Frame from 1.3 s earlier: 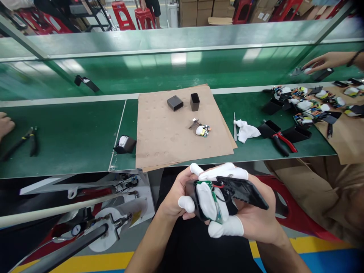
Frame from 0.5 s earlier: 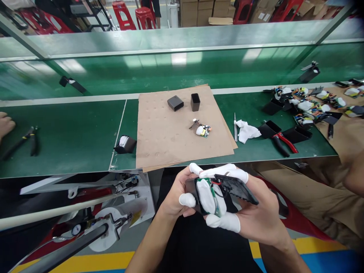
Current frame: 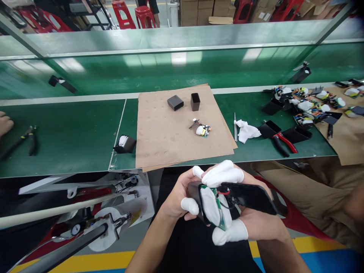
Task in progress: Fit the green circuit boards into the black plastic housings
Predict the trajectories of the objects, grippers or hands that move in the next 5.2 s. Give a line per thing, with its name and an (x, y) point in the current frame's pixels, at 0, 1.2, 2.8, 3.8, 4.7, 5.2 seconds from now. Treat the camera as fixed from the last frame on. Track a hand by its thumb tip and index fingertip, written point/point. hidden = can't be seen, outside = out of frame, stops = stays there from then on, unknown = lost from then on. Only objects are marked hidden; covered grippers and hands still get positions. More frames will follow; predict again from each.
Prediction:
black plastic housing with green circuit board and wired lid: (207, 203) (209, 226) (211, 219) (207, 193) (198, 181) (195, 180)
left hand: (195, 213)/(205, 184) (186, 244)/(208, 202) (190, 217)/(217, 195) (198, 191)/(212, 175) (199, 202)/(184, 169) (192, 196)/(180, 173)
right hand: (214, 250)/(212, 186) (242, 228)/(228, 204) (239, 222)/(225, 185) (210, 214)/(215, 158) (212, 179)/(202, 163) (204, 173)/(195, 164)

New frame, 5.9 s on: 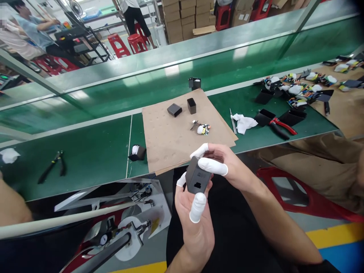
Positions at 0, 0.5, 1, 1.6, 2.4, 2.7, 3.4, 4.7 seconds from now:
black plastic housing with green circuit board and wired lid: (198, 176) (199, 175) (210, 170) (216, 175) (212, 176) (209, 175) (192, 159) (187, 148)
left hand: (198, 192)/(189, 173) (201, 189)/(194, 176) (199, 172)/(195, 158) (208, 188)/(195, 161) (210, 191)/(190, 175) (204, 187)/(188, 173) (185, 173)/(173, 152) (171, 151)/(170, 147)
right hand: (194, 162)/(193, 161) (196, 157)/(193, 164) (227, 169)/(205, 158) (237, 172)/(215, 157) (228, 163)/(210, 161) (223, 163)/(211, 161) (200, 160)/(198, 146) (189, 154)/(182, 146)

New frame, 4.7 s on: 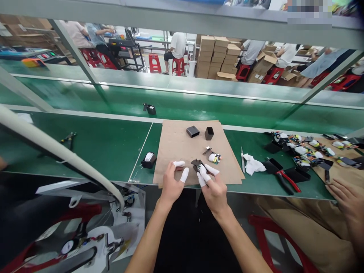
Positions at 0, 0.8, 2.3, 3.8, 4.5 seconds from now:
black plastic housing with green circuit board and wired lid: (202, 171) (209, 168) (214, 162) (258, 174) (217, 198)
left hand: (187, 169)/(186, 165) (183, 167)/(184, 165) (185, 168)/(185, 166) (185, 166)/(184, 164) (222, 203)/(217, 191)
right hand: (202, 178)/(199, 168) (216, 168)/(216, 161) (215, 172)/(215, 162) (258, 176)/(256, 171) (232, 200)/(237, 193)

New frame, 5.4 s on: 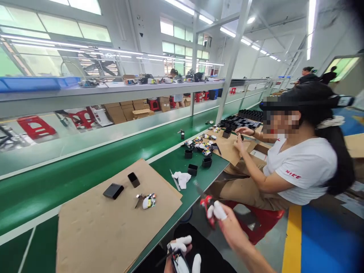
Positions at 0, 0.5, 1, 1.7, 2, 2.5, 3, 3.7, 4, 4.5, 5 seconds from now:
black plastic housing with green circuit board and wired lid: hidden hidden outside outside outside outside (134, 259) (143, 259) (143, 260) (144, 262) (145, 240)
red and black long-nose pliers: (209, 205) (193, 213) (171, 225) outside outside (162, 267) (163, 238) (172, 238) (172, 239) (172, 240) (170, 229)

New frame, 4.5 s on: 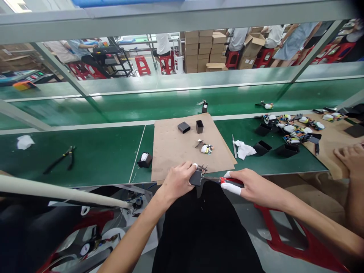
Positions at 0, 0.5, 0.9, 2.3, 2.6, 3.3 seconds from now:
black plastic housing with green circuit board and wired lid: (196, 177) (198, 167) (196, 163) outside outside outside
red and black long-nose pliers: (225, 181) (221, 173) (216, 171) hidden hidden outside
left hand: (190, 175)/(194, 172) (198, 166)/(200, 163) (198, 163)/(199, 160) outside/(194, 270) outside outside
right hand: (222, 184)/(224, 188) (230, 179)/(226, 180) (220, 174)/(221, 178) unknown

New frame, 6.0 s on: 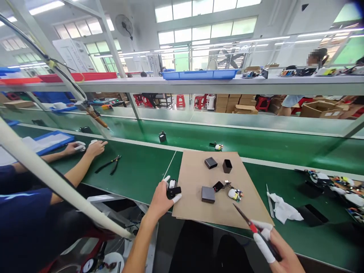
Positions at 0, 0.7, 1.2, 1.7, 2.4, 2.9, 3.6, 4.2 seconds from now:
black plastic housing with white-topped circuit board: (173, 190) (172, 187) (172, 187) (172, 187) (201, 222) (205, 230) (204, 223) (212, 230)
red and black long-nose pliers: (254, 229) (255, 192) (259, 192) (259, 192) (253, 238) (252, 243) (265, 248) (259, 250)
circuit board with white and yellow components: (218, 146) (213, 143) (203, 151) (200, 164) stops
left hand: (175, 196)/(170, 182) (216, 143)/(213, 139) (207, 151)/(204, 148) (168, 186)/(165, 173) (196, 217)/(210, 208) (199, 222)/(213, 215) (199, 219)/(211, 213) (205, 223)/(219, 218)
right hand: (256, 233)/(252, 223) (254, 198)/(254, 193) (257, 196)/(255, 192) (257, 197)/(256, 197) (259, 251)/(257, 252) (258, 256)/(261, 259) (269, 263)/(269, 264) (264, 264)/(263, 265)

